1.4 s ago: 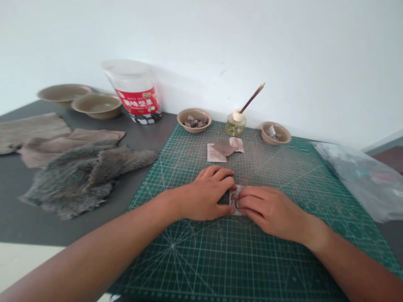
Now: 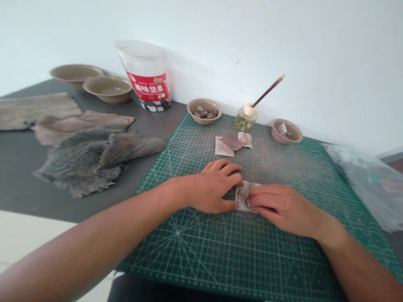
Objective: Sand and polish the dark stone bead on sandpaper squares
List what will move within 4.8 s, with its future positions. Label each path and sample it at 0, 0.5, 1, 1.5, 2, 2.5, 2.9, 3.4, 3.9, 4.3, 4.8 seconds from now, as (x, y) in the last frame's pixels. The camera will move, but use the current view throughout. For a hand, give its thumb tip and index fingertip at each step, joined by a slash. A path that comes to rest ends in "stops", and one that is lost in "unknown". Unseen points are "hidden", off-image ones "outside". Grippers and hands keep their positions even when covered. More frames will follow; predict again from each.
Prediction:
dark stone bead: (249, 201) (245, 194) (244, 201) (247, 186) (249, 210) (249, 185) (254, 189) (243, 193) (251, 195) (246, 203) (250, 185)
right hand: (253, 206)/(248, 209) (252, 200)/(247, 200) (251, 204)/(244, 204) (255, 194)/(250, 194) (252, 210)/(247, 211) (255, 193)/(251, 192) (255, 196)/(250, 196) (251, 198)/(246, 198) (253, 200)/(249, 200) (251, 205)/(246, 205) (254, 196)/(251, 198)

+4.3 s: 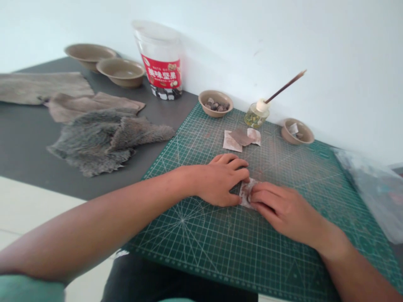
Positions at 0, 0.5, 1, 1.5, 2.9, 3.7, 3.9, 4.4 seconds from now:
dark stone bead: (250, 198) (255, 181) (248, 200) (257, 184) (254, 201) (258, 181) (251, 198) (257, 181)
right hand: (255, 200)/(250, 200) (259, 192)/(255, 193) (255, 199)/(251, 202) (260, 192)/(256, 193) (257, 202)/(253, 204) (263, 189)/(260, 192) (256, 199)/(252, 201) (260, 189)/(258, 193)

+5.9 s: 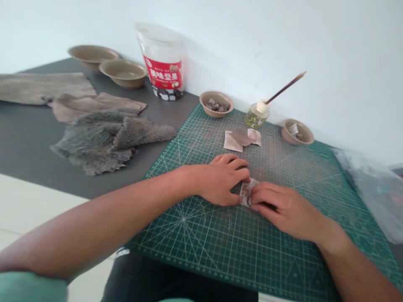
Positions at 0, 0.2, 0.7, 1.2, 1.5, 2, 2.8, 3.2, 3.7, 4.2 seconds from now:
dark stone bead: (250, 200) (261, 187) (250, 190) (258, 192) (259, 190) (248, 195) (259, 188) (254, 200) (258, 179) (245, 195)
right hand: (257, 201)/(254, 205) (260, 193)/(259, 196) (259, 194)/(254, 195) (259, 197)/(254, 198) (260, 196)/(257, 198) (260, 198)/(255, 201) (260, 195)/(257, 196) (256, 200)/(254, 202) (260, 188)/(257, 191) (254, 197)/(250, 198)

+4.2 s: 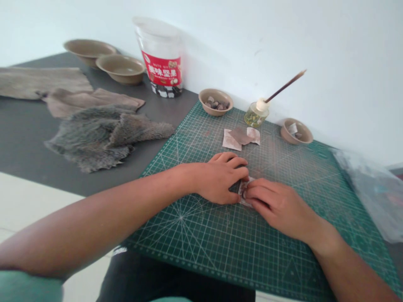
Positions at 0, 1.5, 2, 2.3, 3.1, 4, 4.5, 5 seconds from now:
dark stone bead: (244, 194) (247, 196) (264, 179) (271, 177) (283, 164) (287, 164) (293, 163) (290, 169)
left hand: (238, 200)/(245, 182) (239, 200)/(246, 182) (239, 196)/(247, 182) (260, 178)/(267, 167) (276, 161)/(283, 161) (283, 172)/(292, 160) (288, 170)/(302, 156) (294, 179)/(306, 168)
right hand: (253, 196)/(248, 197) (255, 198)/(249, 199) (263, 185)/(263, 181) (279, 178)/(273, 171) (297, 166)/(286, 164) (299, 163)/(291, 161) (308, 159)/(294, 162) (297, 170)/(290, 160)

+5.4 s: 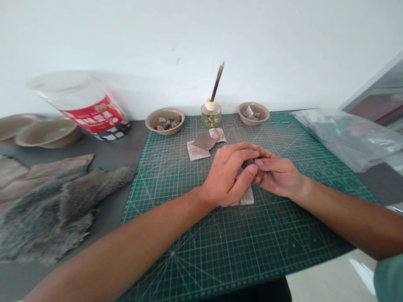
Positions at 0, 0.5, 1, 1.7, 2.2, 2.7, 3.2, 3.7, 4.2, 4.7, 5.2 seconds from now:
dark stone bead: (250, 163) (249, 163) (247, 163) (257, 165) (249, 164) (249, 156) (250, 161) (251, 165) (235, 188) stops
left hand: (253, 168)/(260, 157) (253, 173)/(261, 156) (255, 170)/(258, 156) (255, 166)/(263, 162) (239, 152)/(249, 146) (252, 164)/(255, 149) (247, 162)/(253, 157) (251, 171)/(255, 153) (241, 160)/(243, 152) (245, 154)/(240, 169) (242, 166)/(242, 169)
right hand: (251, 162)/(249, 154) (254, 161)/(247, 152) (251, 161)/(247, 153) (253, 166)/(249, 157) (258, 162)/(255, 160) (257, 156)/(258, 158) (254, 161)/(255, 161) (258, 165)/(258, 164) (246, 192)/(243, 198) (245, 185)/(235, 195) (247, 186)/(238, 197)

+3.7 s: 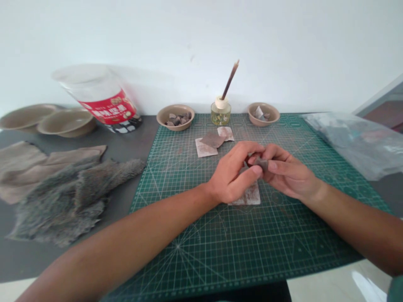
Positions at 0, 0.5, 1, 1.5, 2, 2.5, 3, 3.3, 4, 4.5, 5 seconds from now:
dark stone bead: (262, 164) (244, 186) (242, 186) (244, 185) (245, 183) (239, 187) (239, 191) (231, 186) (231, 189) (241, 187) (234, 191)
left hand: (262, 171)/(266, 152) (251, 159)/(253, 151) (255, 153)/(249, 168) (252, 165)/(252, 168) (226, 165)/(238, 164) (231, 196)/(236, 183) (228, 201)/(231, 186) (228, 201)/(232, 185) stops
right hand: (269, 165)/(269, 164) (254, 191)/(252, 197) (253, 185)/(243, 193) (255, 186)/(246, 196) (250, 191)/(248, 190) (241, 195)/(243, 190) (244, 196)/(240, 196) (239, 189)/(235, 189) (240, 190)/(237, 191) (241, 193)/(240, 196) (244, 190)/(241, 192)

